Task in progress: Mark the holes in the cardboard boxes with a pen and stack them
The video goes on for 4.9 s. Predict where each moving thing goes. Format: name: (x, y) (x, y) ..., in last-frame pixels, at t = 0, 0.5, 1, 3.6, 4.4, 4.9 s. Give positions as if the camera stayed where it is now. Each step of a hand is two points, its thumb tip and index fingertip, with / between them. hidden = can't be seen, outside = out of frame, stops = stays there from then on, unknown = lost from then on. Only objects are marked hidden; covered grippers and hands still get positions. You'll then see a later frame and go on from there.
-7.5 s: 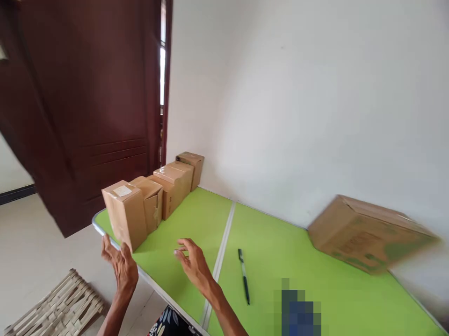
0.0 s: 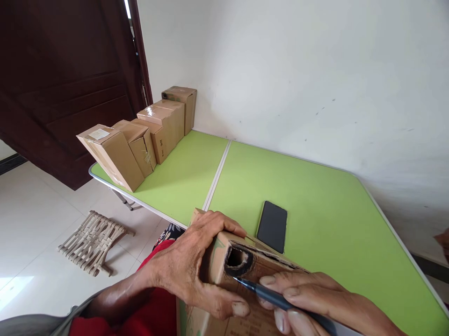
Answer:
cardboard box with green print: (242, 285) (253, 284) (250, 277) (243, 301) (242, 291) (277, 275)
smartphone: (272, 227) (272, 227) (272, 227) (423, 281) (273, 223) (277, 225)
black and white pen: hidden (283, 175) (242, 193) (251, 199) stops
left hand: (255, 329)/(244, 239) (236, 309)/(236, 236) (223, 293)/(231, 229) (206, 247)/(229, 233) (198, 240)/(222, 229) unknown

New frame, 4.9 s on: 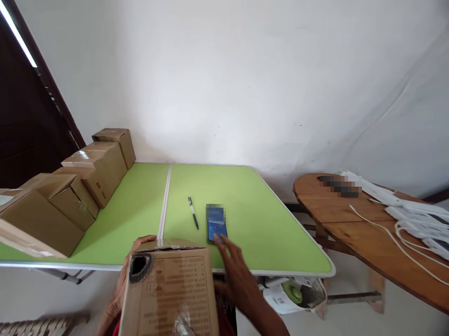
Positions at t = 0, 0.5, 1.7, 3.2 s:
cardboard box with green print: (215, 269) (236, 251) (263, 175) hidden
right hand: (215, 276)/(212, 235) (221, 275)/(222, 254) (248, 199)/(259, 199) (186, 198)/(188, 195)

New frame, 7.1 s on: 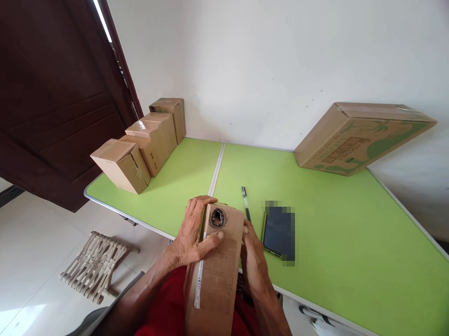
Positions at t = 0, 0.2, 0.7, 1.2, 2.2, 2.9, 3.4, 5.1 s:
narrow brown cardboard box with white label: (214, 271) (229, 270) (240, 267) (222, 263) (198, 259) (192, 254) (188, 247) hidden
smartphone: (279, 232) (279, 232) (279, 232) (279, 232) (279, 232) (279, 232) (279, 232) (221, 248)
black and white pen: (246, 204) (246, 204) (246, 204) (246, 204) (269, 223) (276, 178) (242, 201) (234, 190)
left hand: (221, 232)/(219, 204) (231, 229)/(233, 209) (226, 219)/(232, 210) (214, 216)/(220, 208) (220, 235)/(219, 204) (218, 230)/(215, 203) (206, 209)/(206, 203) unknown
right hand: (242, 224)/(230, 212) (232, 218)/(238, 203) (234, 217)/(234, 206) (251, 205)/(252, 210) (248, 215)/(244, 219) (255, 176)/(254, 187) (240, 205)/(244, 210) (253, 243)/(213, 242)

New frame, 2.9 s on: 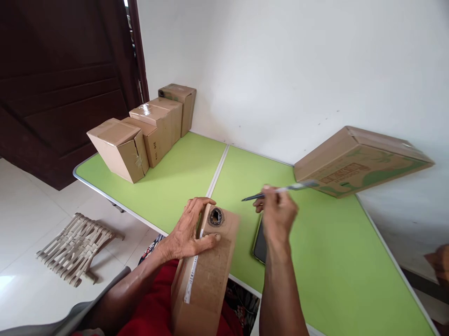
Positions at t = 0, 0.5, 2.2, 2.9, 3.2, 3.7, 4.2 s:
narrow brown cardboard box with white label: (206, 273) (202, 268) hidden (187, 292) (200, 273) stops
smartphone: (260, 243) (260, 243) (223, 257) (226, 261) (264, 265) (263, 246) (255, 247)
black and white pen: (279, 190) (237, 205) (238, 196) stops
left hand: (218, 235)/(217, 206) (208, 212)/(208, 205) unknown
right hand: (260, 184)/(255, 196) (235, 209)/(237, 214) (258, 257)/(212, 248) (264, 264)/(217, 252) (302, 271)/(250, 255) (271, 244)/(261, 245) (260, 249)/(260, 254)

